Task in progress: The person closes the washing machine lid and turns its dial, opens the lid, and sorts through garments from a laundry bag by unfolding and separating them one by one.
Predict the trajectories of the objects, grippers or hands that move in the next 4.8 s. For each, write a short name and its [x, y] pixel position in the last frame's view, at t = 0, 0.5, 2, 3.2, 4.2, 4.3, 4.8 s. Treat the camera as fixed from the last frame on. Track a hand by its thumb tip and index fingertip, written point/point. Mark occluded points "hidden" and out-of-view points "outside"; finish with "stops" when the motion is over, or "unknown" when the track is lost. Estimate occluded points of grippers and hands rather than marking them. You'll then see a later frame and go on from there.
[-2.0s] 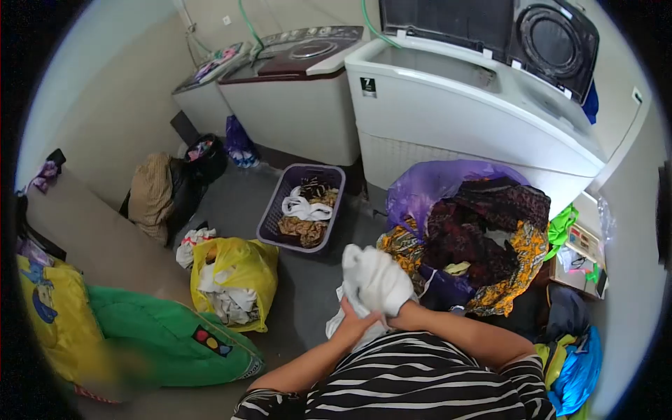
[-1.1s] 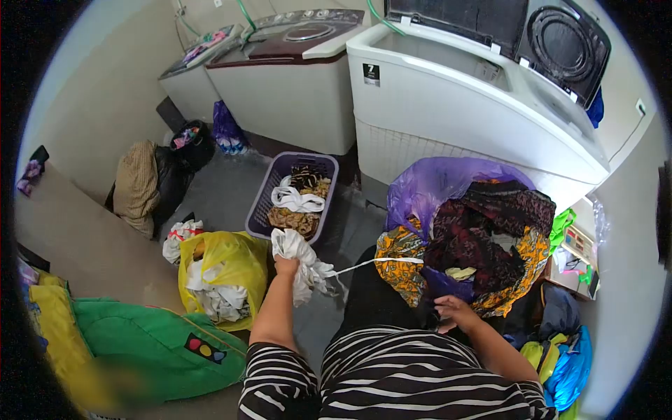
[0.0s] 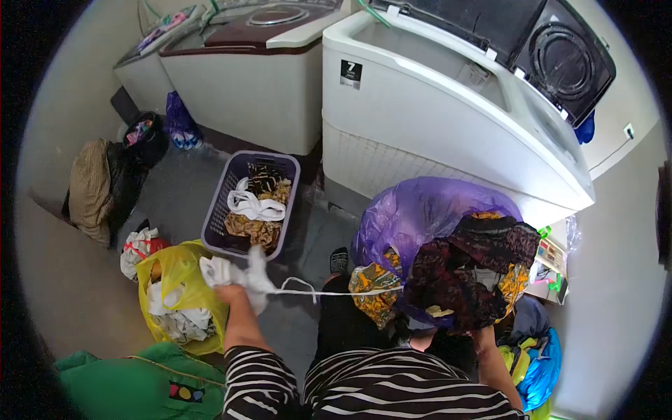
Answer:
white garment with long straps: [239, 277] [217, 327] [295, 282] [295, 282] [306, 291] [301, 287] [277, 261]
dark maroon patterned cloth: [467, 271] [467, 271] [467, 271] [467, 271] [480, 259] [481, 259] [474, 263]
left hand: [229, 281]/[223, 281] [213, 326]/[209, 323] [397, 311]/[395, 298] [402, 317]/[399, 313] [300, 292]/[299, 290] [281, 288]/[280, 286] [195, 296]/[196, 298]
right hand: [473, 321]/[473, 311] [473, 317]/[476, 306] [462, 341]/[463, 335] [423, 320]/[408, 317] [494, 265]/[494, 242] [497, 265]/[496, 243] [503, 262]/[503, 245]

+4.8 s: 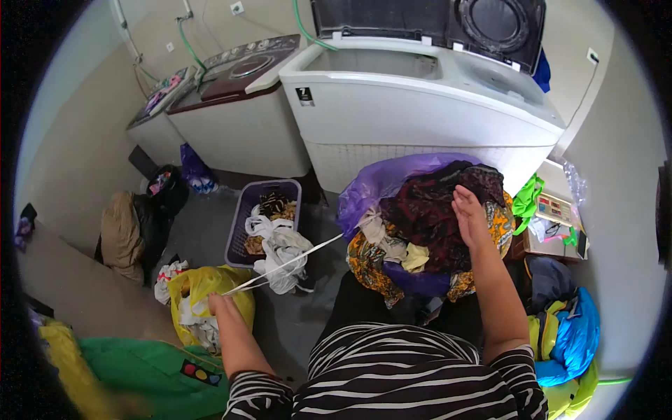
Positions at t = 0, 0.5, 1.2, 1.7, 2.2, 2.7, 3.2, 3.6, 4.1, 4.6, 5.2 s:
dark maroon patterned cloth: [436, 213] [432, 212] [433, 208] [434, 205] [437, 218] [435, 239] [454, 256] [455, 256] [465, 243] [431, 234] [435, 247]
left hand: [215, 293]/[216, 295] [343, 259]/[340, 253] [291, 282]/[289, 281] [267, 236]/[255, 224] [392, 267]/[392, 257] [391, 248]/[387, 244] [400, 257]/[390, 245] [395, 248]/[398, 239] [379, 221]/[371, 209] [453, 290]/[454, 272] [448, 287]/[448, 276]

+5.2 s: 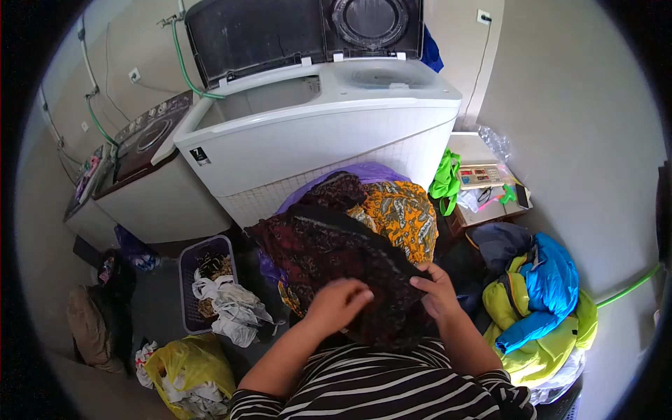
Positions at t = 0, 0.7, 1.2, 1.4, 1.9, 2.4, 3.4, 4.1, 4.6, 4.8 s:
dark maroon patterned cloth: [341, 268] [365, 280] [391, 269] [411, 262] [357, 290] [422, 230] [420, 251] [393, 289] [401, 275] [377, 305]
left hand: [368, 301]/[365, 290] [332, 229]/[326, 221] [299, 217]/[297, 215] [301, 218]/[300, 215] [400, 268]/[404, 256] [300, 185]/[298, 187] [340, 190]/[336, 193] [271, 175]/[277, 167] [328, 200]/[341, 201] [409, 238]/[407, 229]
right hand: [412, 285]/[414, 274] [448, 278]/[452, 269] [533, 197]/[533, 192] [578, 172]/[570, 165] [431, 269]/[433, 253] [583, 128]/[580, 126] [574, 170]/[577, 183] [554, 329]/[580, 311] [532, 186]/[530, 173] [416, 278]/[418, 251]

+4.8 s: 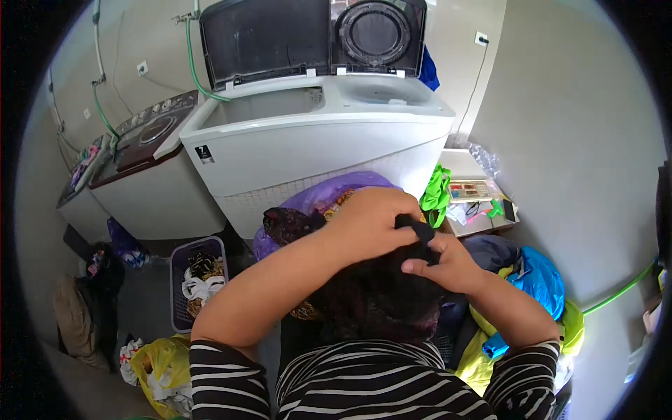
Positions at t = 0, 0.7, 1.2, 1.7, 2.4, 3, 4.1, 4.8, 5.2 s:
dark maroon patterned cloth: [378, 289] [402, 259] [435, 254] [342, 191] [369, 306] [223, 328] [199, 279] stops
beige garment: hidden hidden hidden hidden [307, 273] [307, 273] [307, 273] [309, 254] [356, 244]
orange patterned garment: [336, 208] [336, 208] [336, 208] [336, 208] [336, 208] [336, 208] [358, 225] [361, 224] [403, 223]
left hand: [407, 228]/[406, 220] [370, 192]/[368, 191] [438, 291]/[446, 233] [276, 68]/[306, 73] [369, 326]/[370, 296] [207, 338]/[214, 334] [302, 296]/[286, 291] [281, 293]/[271, 285] [321, 287]/[300, 267]
right hand: [413, 265]/[415, 242] [495, 191]/[496, 170] [471, 155]/[457, 141] [391, 237]/[373, 209] [407, 306]/[394, 285] [392, 294]/[389, 290] [366, 310]/[363, 308] [331, 263]/[327, 259] [418, 234]/[421, 226]

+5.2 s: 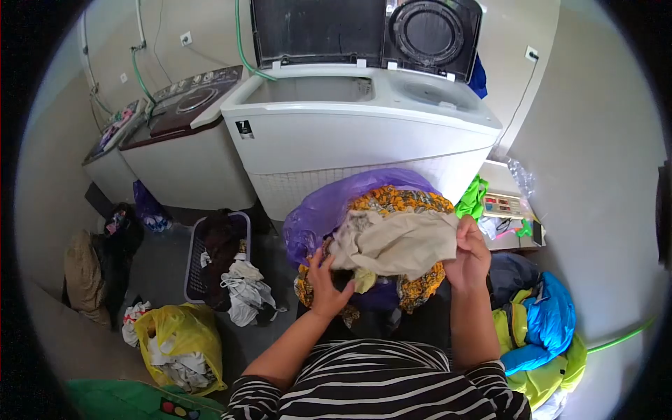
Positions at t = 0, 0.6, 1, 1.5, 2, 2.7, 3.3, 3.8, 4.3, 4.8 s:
beige garment: [394, 241] [393, 244] [403, 243] [427, 260] [385, 249] [364, 265] [374, 294] [367, 295] [380, 299] [352, 292]
left hand: [348, 280]/[332, 256] [311, 198]/[343, 200] [303, 187]/[335, 190] [411, 268]/[399, 230] [357, 211]/[353, 202] [365, 272]/[358, 265] [389, 332]/[402, 321] [384, 311]/[389, 297] [370, 317]/[372, 306] [309, 269]/[324, 240]
right hand: [460, 242]/[465, 235] [496, 215]/[496, 207] [497, 218]/[486, 213] [480, 224]/[458, 217] [505, 224]/[500, 212] [381, 299]/[390, 274] [397, 330]/[394, 301] [392, 333]/[388, 309] [420, 317]/[414, 295] [395, 346]/[396, 332]

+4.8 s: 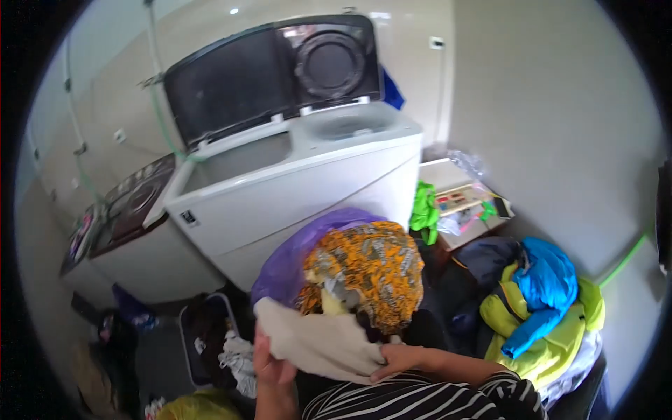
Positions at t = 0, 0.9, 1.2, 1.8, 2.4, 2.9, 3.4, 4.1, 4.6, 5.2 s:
beige garment: [320, 342] [378, 310] [371, 317] [351, 361] [200, 373] [233, 371] [175, 330] [216, 338] stops
left hand: [265, 337]/[271, 308] [357, 341]/[352, 323] [331, 323]/[320, 307] [287, 380]/[302, 366] [160, 375]/[162, 361] [200, 365]/[191, 360] [166, 327]/[152, 318] [326, 337]/[317, 323] [325, 322]/[322, 306] [326, 299]/[317, 280]
right hand: [383, 376]/[382, 362] [408, 312]/[393, 273] [397, 320]/[390, 284] [403, 332]/[392, 325] [386, 322]/[381, 320] [385, 323]/[382, 322] [382, 326]/[379, 325] [359, 346]/[351, 341] [371, 345]/[364, 339] [372, 343]/[366, 339]

